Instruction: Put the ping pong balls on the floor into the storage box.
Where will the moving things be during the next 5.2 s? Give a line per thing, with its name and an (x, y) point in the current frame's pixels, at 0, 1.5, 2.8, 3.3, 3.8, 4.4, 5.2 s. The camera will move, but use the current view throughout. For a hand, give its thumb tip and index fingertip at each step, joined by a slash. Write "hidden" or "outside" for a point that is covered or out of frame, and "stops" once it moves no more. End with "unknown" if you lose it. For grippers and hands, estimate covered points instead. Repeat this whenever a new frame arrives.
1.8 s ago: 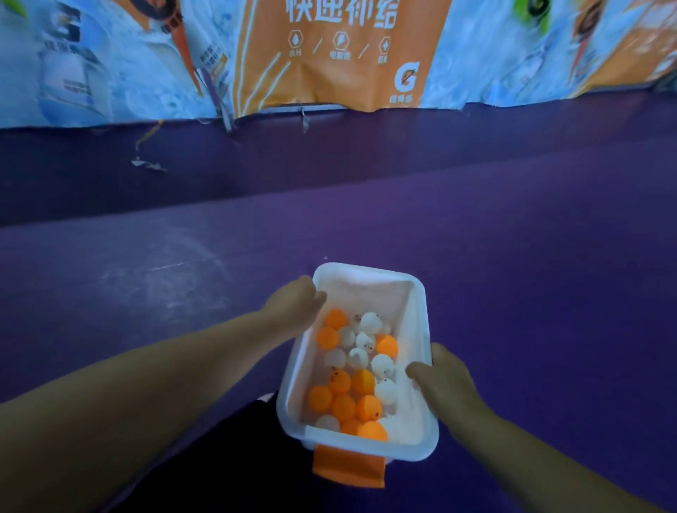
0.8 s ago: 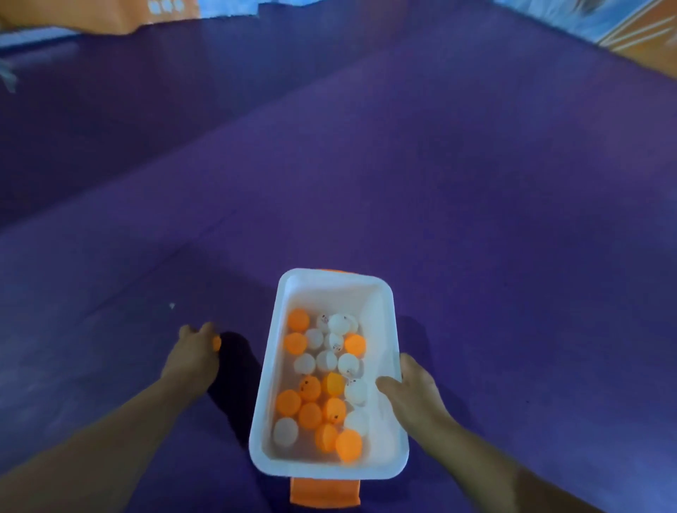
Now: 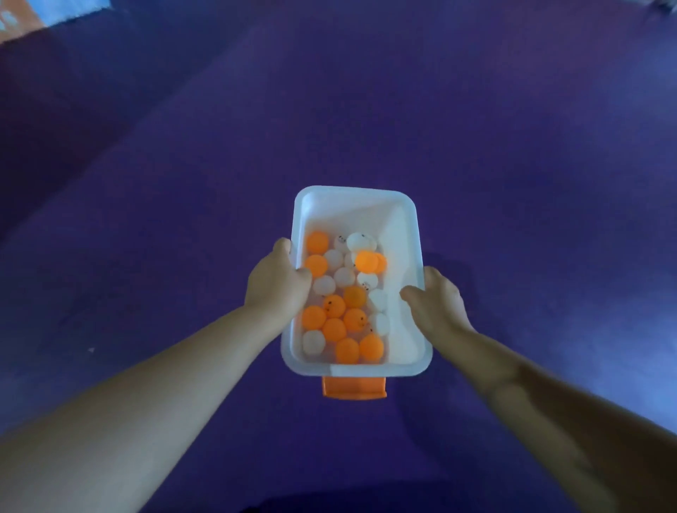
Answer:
translucent storage box with orange latches: (355, 282) hidden outside outside outside outside outside
orange ping pong ball: (366, 261) hidden outside outside outside outside outside

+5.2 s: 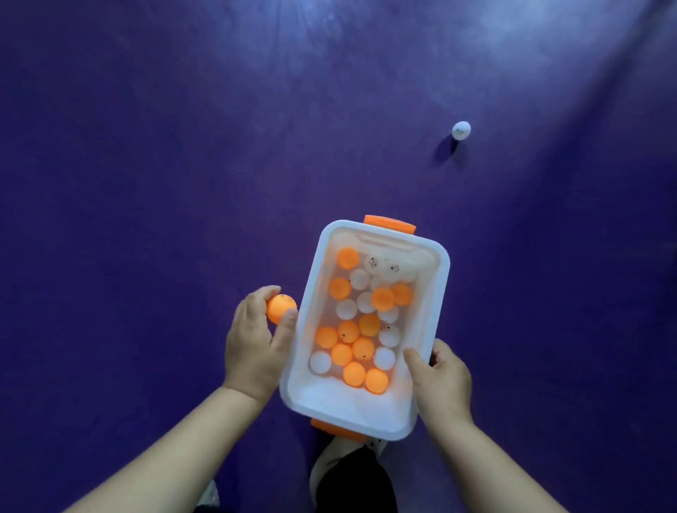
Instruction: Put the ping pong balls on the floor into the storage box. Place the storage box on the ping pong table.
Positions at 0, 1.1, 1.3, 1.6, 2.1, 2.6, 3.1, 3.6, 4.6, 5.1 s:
translucent storage box with orange latches: (366, 329) (602, 169) (592, 156) (576, 145) (622, 78) outside hidden hidden hidden hidden
orange ping pong ball: (383, 298) (626, 148) (612, 140) (595, 131) (644, 60) outside hidden hidden hidden hidden
orange ping pong ball: (281, 309) (595, 156) (584, 147) (572, 136) (616, 72) outside hidden hidden hidden hidden
white ping pong ball: (461, 130) (461, 130) (461, 130) (507, 93) outside hidden hidden hidden hidden hidden
left hand: (295, 303)/(278, 287) (551, 70)/(545, 46) (519, 94)/(519, 76) (486, 121)/(490, 116) outside outside unknown
right hand: (409, 348)/(408, 355) (647, 196)/(652, 199) (627, 182)/(626, 184) (606, 167)/(605, 168) (667, 95)/(665, 101) outside unknown

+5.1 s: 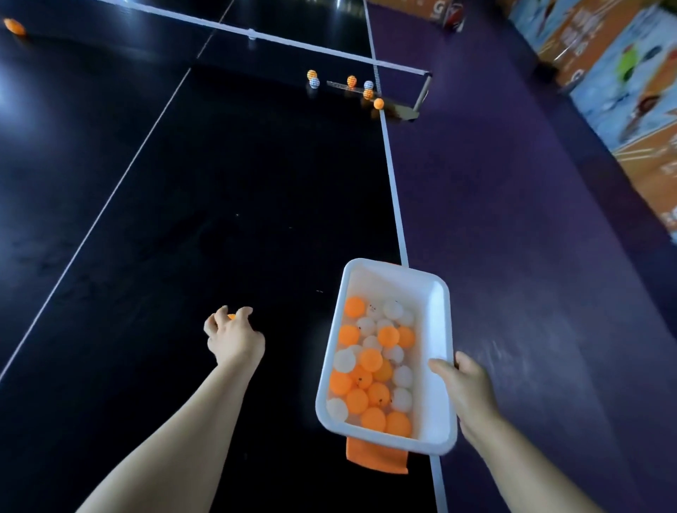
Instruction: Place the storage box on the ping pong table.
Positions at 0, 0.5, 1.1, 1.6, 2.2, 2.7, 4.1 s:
translucent storage box with orange latches: (389, 355) (414, 362) (602, 376) (601, 308) (526, 193) (482, 132) (363, 111)
orange ping pong ball: (388, 336) (423, 346) (638, 368) (633, 294) (542, 172) (497, 110) (366, 86)
orange ping pong ball: (370, 360) (407, 368) (623, 390) (622, 312) (536, 185) (497, 123) (376, 95)
orange ping pong ball: (232, 318) (393, 303) (591, 329) (582, 269) (508, 164) (461, 111) (341, 101)
left hand: (247, 338)/(247, 309) (416, 308)/(405, 294) (589, 365)/(564, 337) (593, 294)/(588, 291) (520, 176)/(517, 169) (485, 122)/(487, 110) (384, 86)/(379, 81)
right hand: (431, 364)/(451, 375) (464, 372)/(463, 375) (673, 389)/outside (659, 311)/outside (564, 186)/(571, 188) (514, 118)/(516, 117) (381, 97)/(377, 101)

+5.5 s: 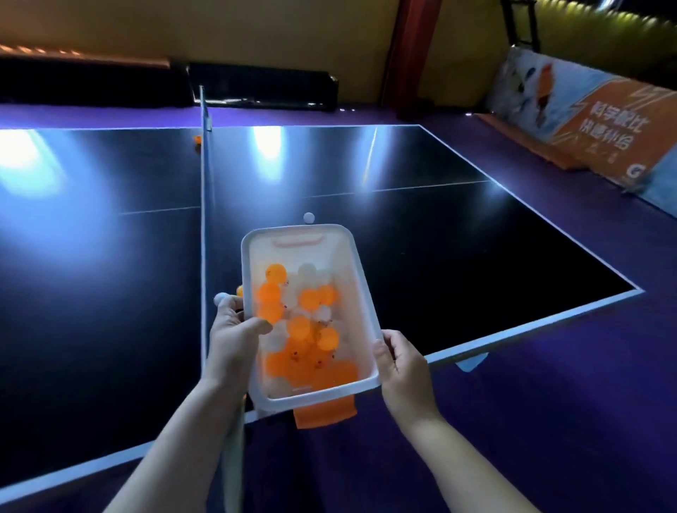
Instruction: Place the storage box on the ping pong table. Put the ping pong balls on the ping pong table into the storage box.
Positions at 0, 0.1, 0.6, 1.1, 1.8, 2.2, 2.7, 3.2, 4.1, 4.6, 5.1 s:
translucent storage box with orange latches: (311, 317) (327, 326) (362, 296) (371, 271) (370, 264) stops
orange ping pong ball: (276, 275) (301, 289) (339, 261) (346, 239) hidden hidden hidden hidden hidden hidden hidden
white ping pong ball: (221, 299) (221, 299) (221, 299) (221, 299) (224, 296) (230, 313) (255, 306) (349, 264) hidden hidden hidden
yellow-orange ping pong ball: (240, 291) (240, 291) (240, 291) (240, 291) (240, 291) (240, 291) (269, 272) (365, 248) hidden hidden hidden
orange ping pong ball: (233, 389) (233, 389) (233, 389) (233, 389) (233, 389) (233, 389) (233, 389) (233, 389) (226, 380) (247, 372) (279, 314)
orange ping pong ball: (268, 348) (268, 348) (268, 348) (268, 348) (268, 348) (268, 348) (268, 348) (268, 348) (268, 348) (264, 344) (278, 333)
white ping pong ball: (271, 381) (271, 381) (271, 381) (271, 381) (271, 381) (271, 381) (271, 381) (271, 381) (271, 381) (271, 381) (284, 355)
left hand: (270, 326)/(260, 306) (296, 336)/(288, 319) (337, 283)/(332, 284) (347, 263)/(347, 253) (246, 280)/(238, 274) (232, 299)/(238, 291) (256, 283)/(243, 278) (352, 250)/(343, 235) (246, 380)/(237, 362) (267, 375)/(259, 351) (291, 342)/(277, 344)
right hand: (375, 337)/(367, 343) (396, 343)/(391, 353) (411, 303)/(410, 311) (410, 271)/(409, 272) (309, 232)/(301, 226) (261, 272)/(251, 270) (266, 271)/(264, 264) (369, 222)/(366, 234) (274, 316)/(253, 311) (285, 336)/(250, 343) (281, 335)/(264, 334)

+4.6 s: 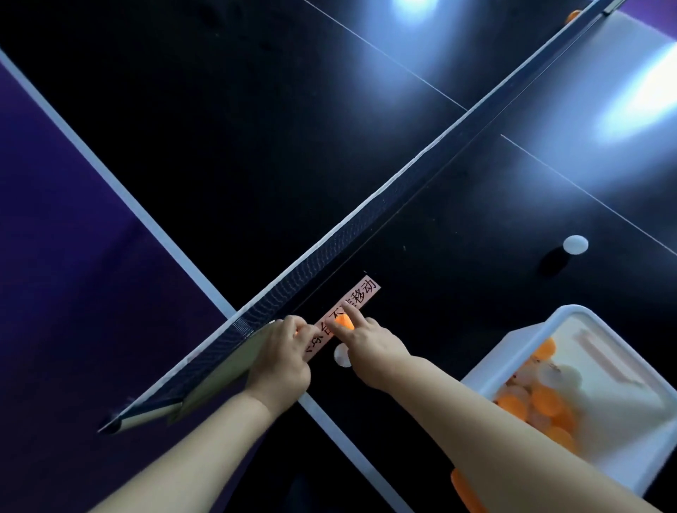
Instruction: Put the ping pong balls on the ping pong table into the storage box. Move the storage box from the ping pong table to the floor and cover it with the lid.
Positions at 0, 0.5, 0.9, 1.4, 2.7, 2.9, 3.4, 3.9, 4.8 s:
orange ping pong ball: (297, 332) (371, 331) (448, 329) hidden hidden hidden hidden hidden hidden
orange ping pong ball: (344, 323) (367, 330) (510, 339) hidden hidden hidden hidden hidden hidden
white ping pong ball: (344, 355) (348, 351) (486, 316) hidden hidden hidden hidden hidden hidden
white ping pong ball: (575, 244) (575, 244) (575, 244) (575, 244) (621, 286) (623, 326) hidden hidden hidden
left hand: (298, 363)/(317, 336) (357, 360)/(347, 343) (490, 328)/(483, 306) (579, 350)/(586, 320) (651, 299)/(651, 282) (660, 345)/(655, 324) (596, 427)/(606, 422) outside unknown
right hand: (358, 349)/(326, 313) (355, 344)/(350, 320) (505, 336)/(525, 314) (635, 445)/(637, 438) (671, 329)/(662, 316) (674, 365)/(662, 354) (628, 466)/(609, 450) outside unknown

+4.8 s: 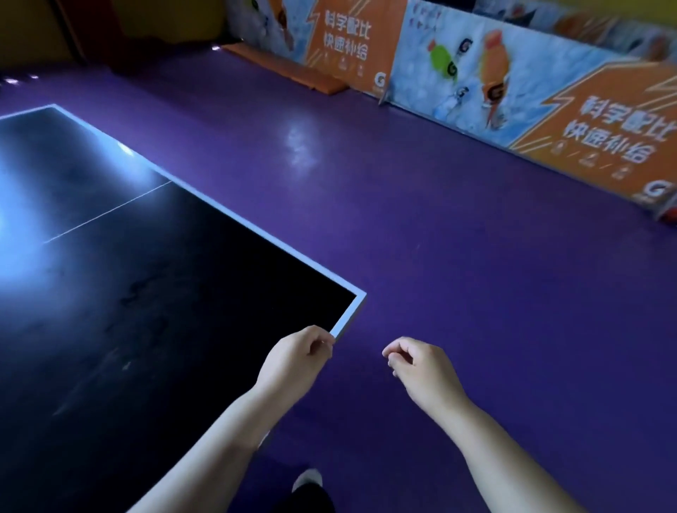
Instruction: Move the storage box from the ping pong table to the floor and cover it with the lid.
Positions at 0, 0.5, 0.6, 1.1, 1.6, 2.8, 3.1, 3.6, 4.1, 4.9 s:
left hand: (326, 346)/(335, 345) (385, 235)/(388, 238) (391, 215)/(394, 219) (360, 164)/(358, 169) (299, 100)/(298, 105) (102, 44)/(99, 48) (44, 33)/(42, 37) outside outside outside
right hand: (394, 355)/(382, 358) (437, 239)/(428, 241) (441, 217)/(433, 219) (412, 159)/(409, 166) (345, 97)/(344, 104) (137, 39)/(138, 45) (82, 27)/(82, 33) outside outside outside

